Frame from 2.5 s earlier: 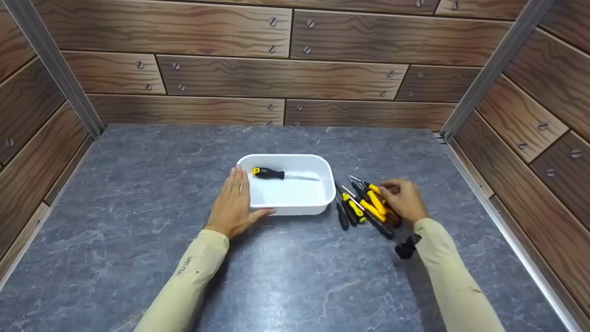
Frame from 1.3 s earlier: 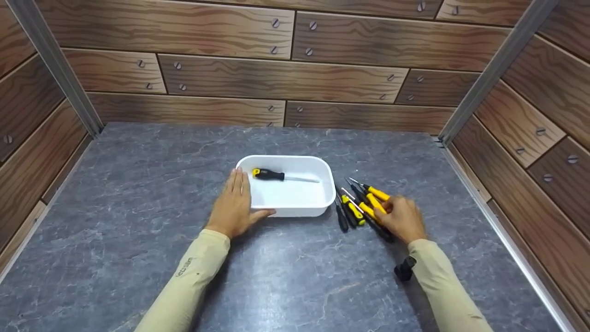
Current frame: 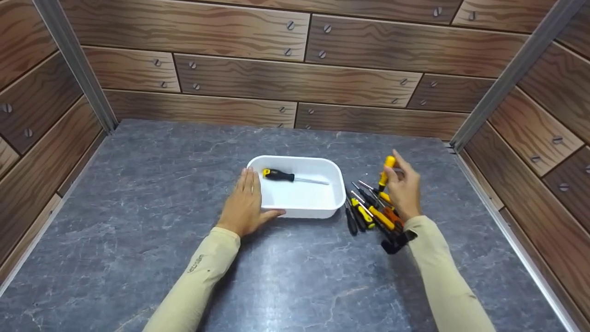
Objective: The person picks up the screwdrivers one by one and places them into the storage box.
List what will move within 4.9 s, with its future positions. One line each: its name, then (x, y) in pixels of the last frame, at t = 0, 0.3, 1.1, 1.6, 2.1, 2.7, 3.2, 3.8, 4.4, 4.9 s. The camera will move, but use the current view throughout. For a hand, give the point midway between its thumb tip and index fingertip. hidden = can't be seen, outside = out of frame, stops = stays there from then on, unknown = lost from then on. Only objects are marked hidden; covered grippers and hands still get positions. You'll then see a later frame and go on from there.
yellow screwdriver with black collar: (384, 177) (362, 157) (283, 186) (271, 203) (270, 207) (277, 205) (283, 203) stops
right hand: (394, 164) (366, 159) (292, 189) (282, 206) (281, 211) (285, 209) (305, 186) (366, 179) (398, 197) (400, 206)

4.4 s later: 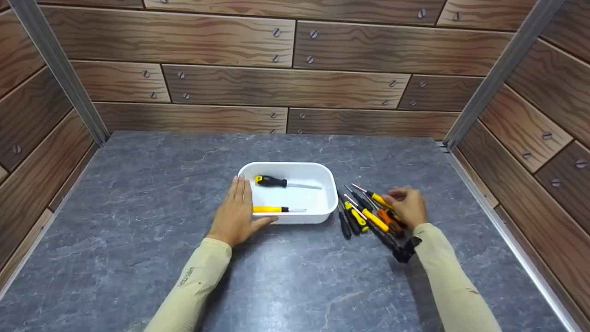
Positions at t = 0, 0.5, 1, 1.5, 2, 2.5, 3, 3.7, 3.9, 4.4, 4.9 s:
yellow screwdriver with black collar: (376, 196) (377, 197) (379, 197) (388, 190) (387, 180) (363, 175) (308, 168) (269, 192) (264, 200) (263, 204) (265, 206)
right hand: (391, 198) (394, 208) (398, 206) (408, 192) (404, 171) (367, 162) (315, 170) (279, 195) (276, 202) (275, 206) (276, 207)

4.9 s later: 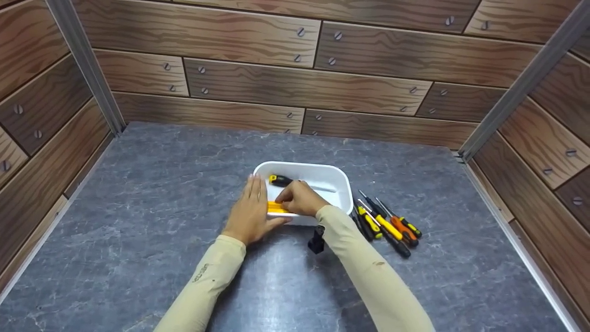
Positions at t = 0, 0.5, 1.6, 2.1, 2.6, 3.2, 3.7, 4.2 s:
slim black screwdriver with yellow accents: (407, 223) (407, 223) (407, 223) (407, 223) (410, 219) (417, 197) (411, 184) (371, 172)
right hand: (289, 207) (307, 187) (411, 219) (415, 230) (420, 224) (430, 202) (425, 179) (376, 165)

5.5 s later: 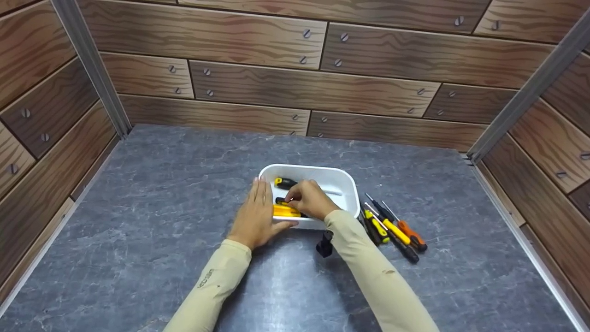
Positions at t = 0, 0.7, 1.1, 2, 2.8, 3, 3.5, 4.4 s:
orange and black screwdriver: (404, 226) (404, 226) (404, 226) hidden (404, 225) (404, 226) (411, 213) (407, 193)
right hand: (296, 207) (295, 208) (298, 205) (383, 199) (412, 233) (413, 236) (418, 221) (424, 191)

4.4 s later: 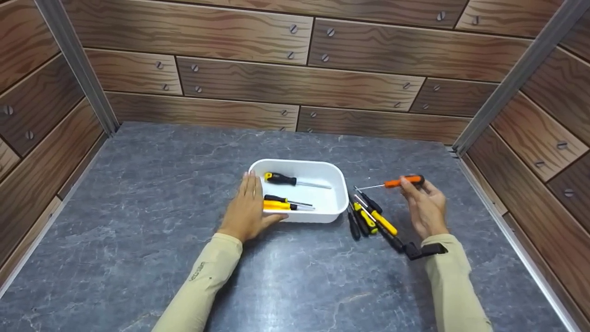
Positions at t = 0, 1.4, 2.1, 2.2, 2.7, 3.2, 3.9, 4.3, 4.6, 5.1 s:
orange and black screwdriver: (394, 184) (312, 169) (282, 188) (283, 189) (283, 193) (283, 194) (288, 196) stops
right hand: (410, 182) (317, 174) (291, 193) (290, 193) (289, 195) (290, 197) (303, 179) (344, 160) (370, 175) (377, 202)

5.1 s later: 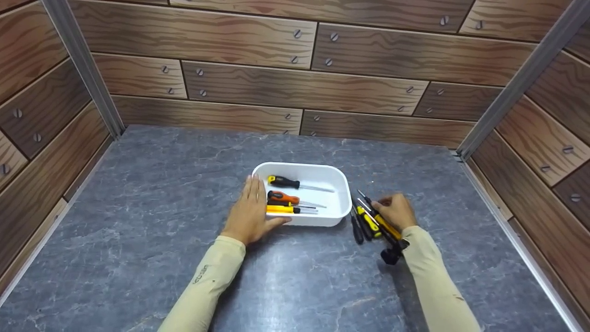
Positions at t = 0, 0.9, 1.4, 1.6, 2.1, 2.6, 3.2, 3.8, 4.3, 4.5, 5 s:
small black screwdriver: (371, 202) (379, 188) (383, 176) (381, 169) (340, 162) (295, 181) (283, 188) (283, 190) (284, 191) (292, 193) (292, 193)
right hand: (381, 206) (388, 190) (396, 177) (390, 169) (346, 160) (301, 187) (295, 194) (293, 195) (297, 193) (303, 186) (359, 176)

